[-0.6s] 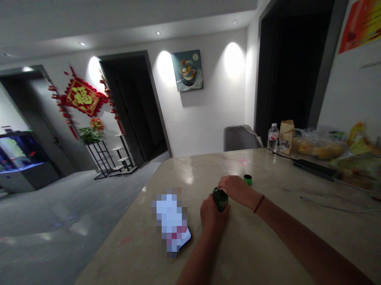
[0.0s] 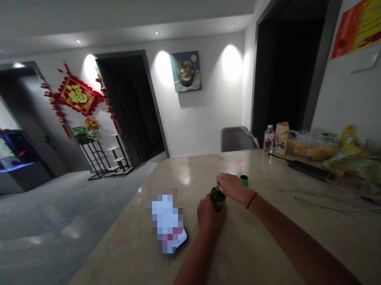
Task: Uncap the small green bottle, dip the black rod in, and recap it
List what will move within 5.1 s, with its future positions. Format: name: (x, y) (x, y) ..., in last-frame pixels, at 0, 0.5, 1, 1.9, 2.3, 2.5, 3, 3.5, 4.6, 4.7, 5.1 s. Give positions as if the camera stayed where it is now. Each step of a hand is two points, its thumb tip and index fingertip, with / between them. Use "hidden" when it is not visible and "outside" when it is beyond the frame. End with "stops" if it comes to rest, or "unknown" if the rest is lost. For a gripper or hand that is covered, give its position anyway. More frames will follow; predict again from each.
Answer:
shiny green bottle cap: (244, 180) (244, 180) (244, 180) (244, 180) (244, 180) (244, 180) (244, 180) (218, 173) (216, 185) stops
short white stick: (217, 188) (216, 188) (216, 188) (215, 188) (218, 178) (224, 168) (250, 210) stops
right hand: (220, 184)/(220, 185) (219, 185)/(218, 185) (219, 186)/(219, 184) (217, 188)/(216, 187) (220, 173)/(221, 172) (229, 155)/(231, 156) (240, 177)/(238, 171) (220, 172)/(219, 167) (224, 180)/(221, 184) (223, 181)/(220, 181) (231, 175)/(225, 175)

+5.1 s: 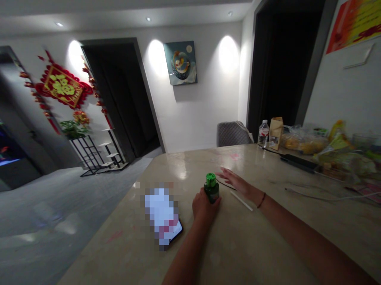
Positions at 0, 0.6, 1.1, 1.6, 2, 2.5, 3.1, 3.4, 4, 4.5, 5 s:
small dark green glass bottle: (212, 192) (212, 192) (208, 187) (215, 178) (214, 178) (214, 178) (214, 178) (214, 178) (214, 178) (214, 178) (210, 182)
shiny green bottle cap: (211, 179) (210, 179) (208, 175) (214, 167) (213, 166) (213, 166) (213, 166) (213, 166) (213, 166) (213, 166) (210, 168)
short white stick: (242, 201) (242, 201) (245, 200) (224, 178) (226, 183) stops
thin black rod: (230, 187) (233, 189) (235, 190) (225, 177) stops
left hand: (218, 199)/(207, 192) (217, 199)/(207, 192) (212, 197)/(203, 193) (215, 196)/(212, 186) (211, 197)/(211, 200) (203, 197)/(205, 203) (204, 198)/(207, 204) (204, 198)/(207, 204) (206, 187)/(209, 205) (202, 189)/(207, 194) (208, 191)/(196, 181)
right hand: (225, 169)/(220, 170) (218, 182)/(216, 176) (244, 201)/(242, 194) (227, 182)/(229, 184) (236, 184)/(238, 185) (229, 182)/(241, 185) (234, 189)/(238, 194) (234, 191)/(237, 198) (231, 182)/(240, 196) (228, 175)/(230, 184) (205, 173)/(206, 167)

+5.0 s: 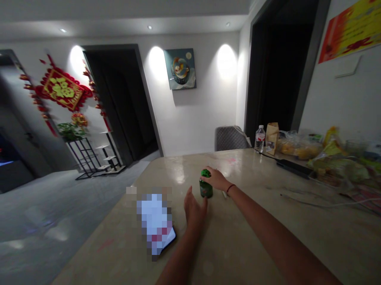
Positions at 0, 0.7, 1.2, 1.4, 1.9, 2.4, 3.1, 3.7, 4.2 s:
small dark green glass bottle: (206, 188) (203, 199) stops
shiny green bottle cap: (205, 173) (205, 190) (212, 192) (213, 191) (233, 168) (238, 175) (245, 185) stops
short white stick: (221, 189) (221, 189) (221, 189) (221, 189) (221, 189) (221, 189) (217, 188) (210, 185) (205, 190)
left hand: (204, 198)/(191, 187) (208, 201)/(199, 191) (209, 204)/(203, 192) (209, 204)/(203, 192) (209, 204)/(203, 192) (210, 203)/(201, 192) (213, 202)/(202, 192) stops
right hand: (201, 179)/(202, 173) (207, 193)/(200, 181) (212, 205)/(205, 174) (211, 199)/(206, 181) (232, 172)/(234, 166) (234, 181)/(235, 170) (222, 191)/(223, 189) (214, 183)/(211, 184) (206, 186)/(203, 187)

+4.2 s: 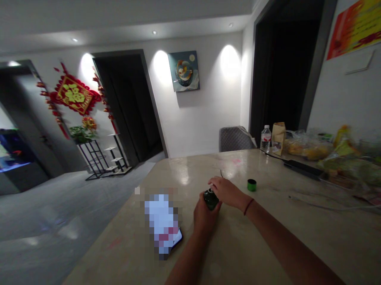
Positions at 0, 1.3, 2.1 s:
thin black rod: (221, 174) (227, 184) (222, 161)
right hand: (212, 186)/(209, 187) (226, 178)/(226, 179) (224, 173)/(221, 169)

